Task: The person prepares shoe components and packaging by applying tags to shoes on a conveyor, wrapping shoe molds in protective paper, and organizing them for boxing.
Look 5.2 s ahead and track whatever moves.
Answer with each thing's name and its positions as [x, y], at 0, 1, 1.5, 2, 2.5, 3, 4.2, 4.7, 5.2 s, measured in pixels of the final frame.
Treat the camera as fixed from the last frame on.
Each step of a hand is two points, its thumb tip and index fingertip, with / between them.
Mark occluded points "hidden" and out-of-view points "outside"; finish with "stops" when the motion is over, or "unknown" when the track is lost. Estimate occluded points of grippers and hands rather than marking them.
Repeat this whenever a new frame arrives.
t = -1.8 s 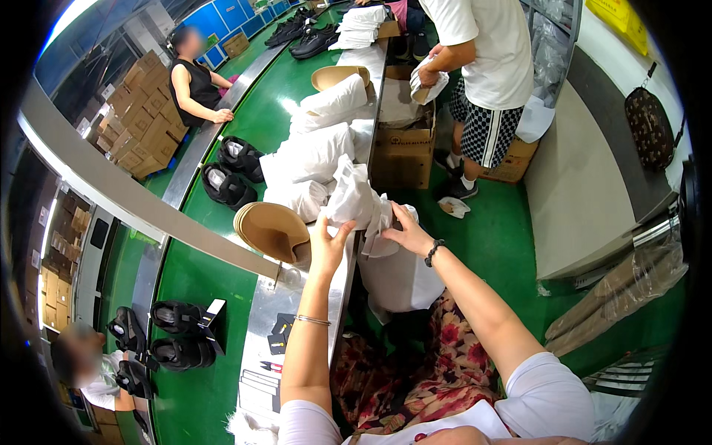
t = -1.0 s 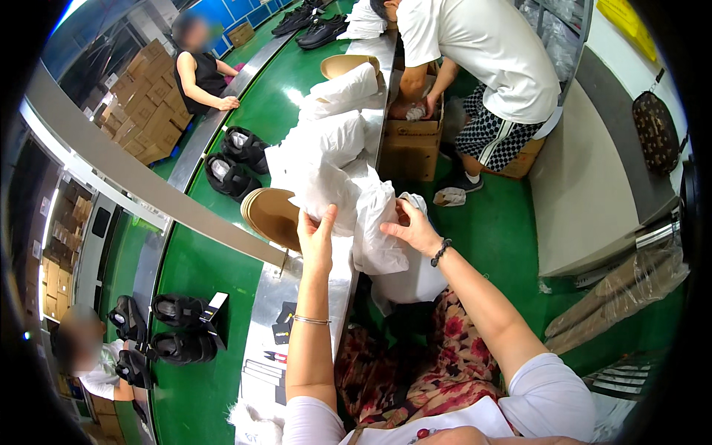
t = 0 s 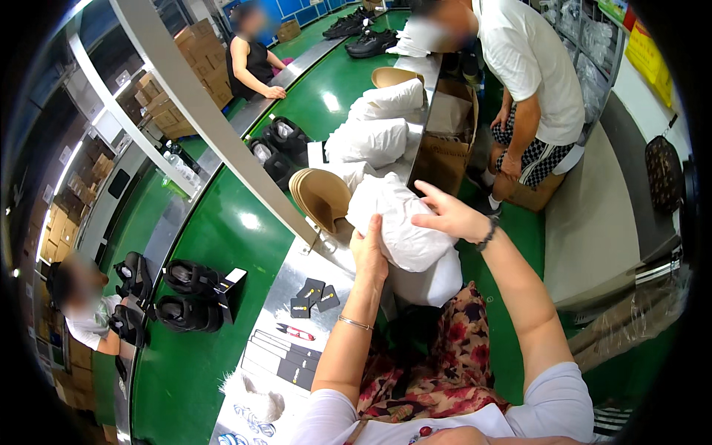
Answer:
white paper-wrapped shoe mold: [376, 211] [388, 145] [337, 162] [344, 181] stops
white paper-wrapped shoe mold: [403, 225] [401, 132] [340, 148] [350, 168] stops
white paper-wrapped shoe mold: hidden [431, 219] [431, 219] [431, 219] [428, 217] [436, 245] [349, 140] [354, 139] [358, 141]
stack of brown cardboard shoe molds: [322, 198] [322, 198] [328, 194] [335, 211] [338, 215] [325, 217] stops
left hand: [375, 216]/[376, 212] [382, 176]/[361, 172] [309, 192]/[307, 173] [314, 199]/[314, 181] [325, 212]/[314, 174] [440, 263]/[426, 220] [319, 215]/[294, 201] [315, 220]/[293, 202] [332, 224]/[302, 209]
right hand: [415, 218]/[420, 184] [422, 164]/[440, 131] [350, 173]/[364, 130] [431, 186]/[417, 165] [444, 222]/[440, 220] [458, 233]/[439, 216] [367, 148]/[386, 117] [392, 146]/[411, 117] [343, 204]/[339, 199]

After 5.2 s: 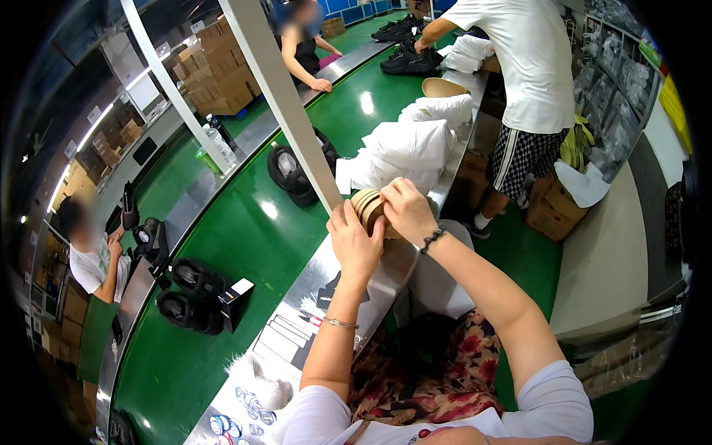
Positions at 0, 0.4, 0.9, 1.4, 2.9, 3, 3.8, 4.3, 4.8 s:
brown cardboard shoe mold: hidden [382, 228] [472, 288] [429, 318] [422, 312] [422, 313] [426, 261] [429, 289] [433, 300]
white tissue paper sheet: hidden hidden [453, 249] [453, 249] [453, 249] [453, 249] [450, 288] [436, 301] [438, 305]
left hand: [374, 220]/[346, 201] [355, 199]/[352, 189] [452, 274]/[457, 273] [413, 314]/[419, 314] [405, 311]/[404, 308] [406, 311]/[405, 308] [423, 286]/[421, 278] [429, 288]/[427, 273] [432, 304]/[431, 286]
right hand: [388, 202]/[386, 197] [390, 207]/[388, 203] [480, 243]/[474, 244] [429, 269]/[434, 253] [423, 270]/[429, 254] [425, 269]/[429, 255] [484, 302]/[474, 278] [438, 282]/[443, 250] [433, 283]/[444, 243]

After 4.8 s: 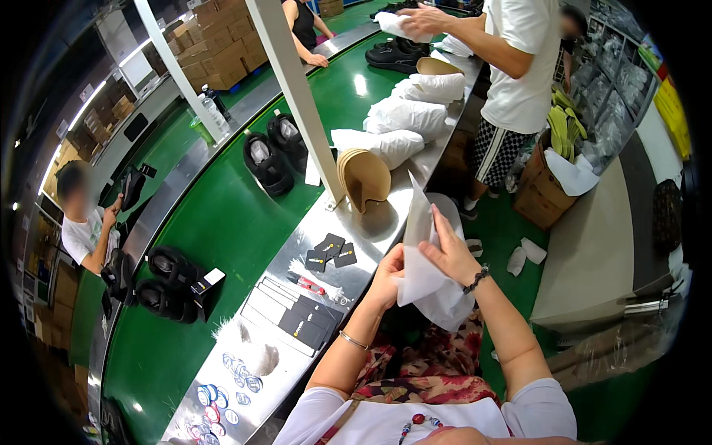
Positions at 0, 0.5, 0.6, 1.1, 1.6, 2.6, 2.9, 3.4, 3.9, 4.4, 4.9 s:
brown cardboard shoe mold: [423, 261] [425, 267] [426, 264] [443, 235] [410, 235] [407, 251] [387, 247] [368, 244] [375, 232] [375, 236] [367, 229]
white tissue paper sheet: [428, 267] [425, 276] [425, 273] [446, 233] [414, 242] [417, 266] [387, 247] [368, 244] [375, 232] [375, 236] [367, 229]
left hand: [422, 265]/[421, 248] [423, 272]/[425, 253] [425, 272]/[427, 252] [417, 260]/[408, 238] [401, 250]/[397, 235] [408, 276]/[412, 250] [387, 265]/[391, 245] [384, 273]/[394, 234] [386, 263]/[403, 230] [397, 268]/[387, 235] [378, 255]/[378, 236]
right hand: [423, 244]/[436, 207] [415, 271]/[434, 210] [415, 270]/[435, 208] [437, 231]/[487, 187] [438, 237]/[434, 215] [455, 252]/[443, 231] [427, 302]/[438, 250] [420, 266]/[428, 252] [451, 251]/[430, 231] [456, 248]/[428, 239] [431, 178]/[433, 141]

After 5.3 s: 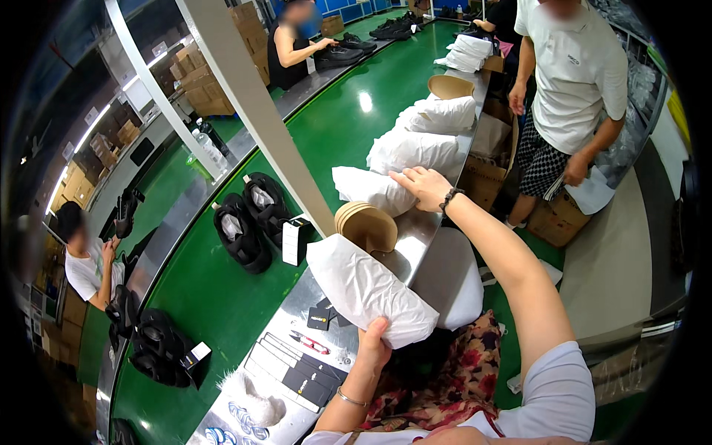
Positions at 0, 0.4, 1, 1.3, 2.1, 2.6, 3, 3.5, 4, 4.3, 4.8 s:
brown cardboard shoe mold: [370, 291] [384, 281] [395, 298] [382, 310] [350, 307] [373, 286] [375, 287] [386, 261] [425, 257] [430, 257] [415, 266]
white tissue paper sheet: [370, 291] [384, 281] [395, 298] [382, 310] [350, 307] [373, 286] [375, 287] [386, 261] [425, 257] [430, 257] [415, 266]
white paper-wrapped shoe mold: [376, 189] [461, 219] [405, 306] [387, 311] [353, 301] [375, 291] [379, 297] [390, 271] [433, 264] [438, 264] [420, 274]
white paper-wrapped shoe mold: hidden [367, 194] [367, 194] [367, 194] [377, 163] [447, 274] [442, 282] [458, 258] [504, 231] [504, 236] [480, 259]
left hand: [379, 320]/[379, 296] [396, 306]/[387, 285] [399, 329]/[417, 295] [382, 337]/[395, 302] [350, 340]/[362, 304] [369, 306]/[397, 278] [378, 315]/[410, 273] [421, 280]/[434, 255] [436, 285]/[433, 260] [439, 295]/[433, 260] [426, 302]/[435, 268]
right hand: [417, 206]/[391, 172] [479, 251]/[464, 200] [430, 344]/[445, 277] [428, 321]/[432, 269] [397, 188]/[414, 159] [482, 312]/[489, 273] [466, 314]/[490, 268] [488, 291]/[488, 249] [546, 260]/[511, 244] [544, 271]/[510, 248] [516, 288]/[512, 254]

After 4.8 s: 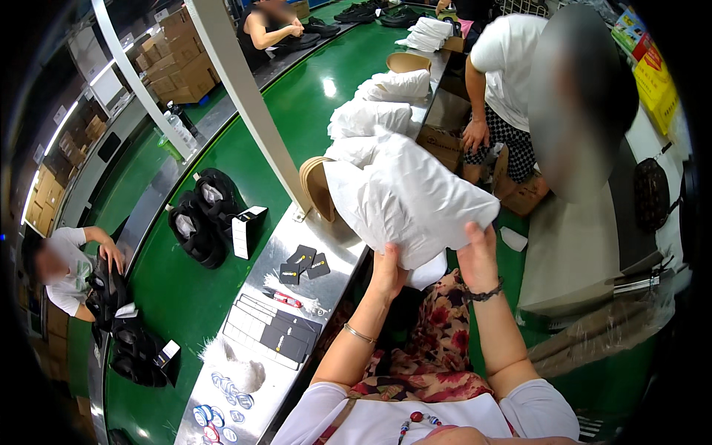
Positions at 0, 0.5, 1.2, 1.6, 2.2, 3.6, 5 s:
brown cardboard shoe mold: [376, 214] [394, 212] [373, 227] [367, 222] [387, 207] [394, 244] [365, 137]
white tissue paper sheet: [376, 214] [394, 212] [373, 227] [367, 222] [387, 207] [394, 244] [365, 137]
white paper-wrapped shoe mold: [378, 210] [396, 208] [376, 224] [370, 218] [390, 203] [397, 241] [367, 134]
white paper-wrapped shoe mold: [432, 195] [443, 175] [435, 183] [422, 212] [410, 195] [449, 203] [403, 97]
left hand: [388, 243]/[395, 217] [397, 227]/[398, 214] [373, 248]/[377, 228] [383, 246]/[381, 223] [378, 221]/[403, 207] [402, 268]/[395, 248] [376, 139]/[347, 154]
right hand: [470, 224]/[466, 199] [495, 201]/[455, 196] [487, 209]/[443, 205] [457, 233]/[459, 209] [420, 254]/[461, 215] [491, 248]/[466, 225] [423, 116]/[421, 109]

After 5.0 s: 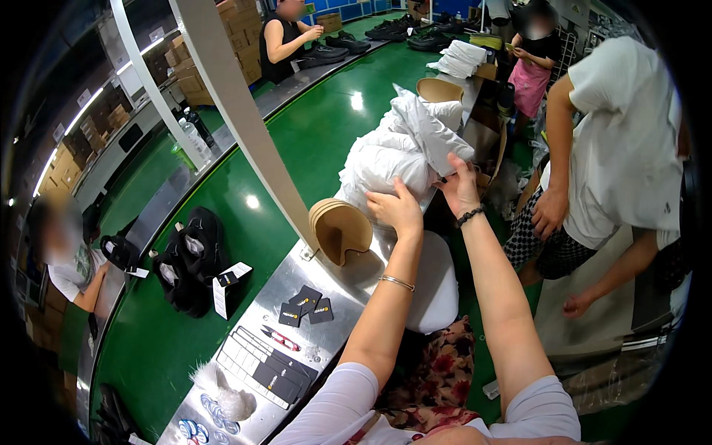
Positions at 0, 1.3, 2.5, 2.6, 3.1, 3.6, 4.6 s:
brown cardboard shoe mold: [387, 174] [377, 186] stops
white tissue paper sheet: [387, 174] [377, 186] stops
white paper-wrapped shoe mold: [434, 133] [416, 261] [434, 148] [412, 137] [388, 163] [384, 177] [384, 177]
white paper-wrapped shoe mold: hidden [414, 258] [356, 272] [346, 275] [356, 269] [389, 308] [391, 312]
left hand: [399, 177]/[366, 189] [406, 271]/[422, 262] [316, 275]/[342, 260] [315, 278]/[336, 264] [320, 278]/[344, 264] [369, 315]/[384, 295] [372, 325]/[379, 306]
right hand: [454, 157]/[453, 147] [469, 270]/[457, 253] [457, 157]/[467, 139] [435, 150]/[446, 132] [425, 167]/[445, 141] [412, 272]/[397, 259] [384, 365]/[374, 354]

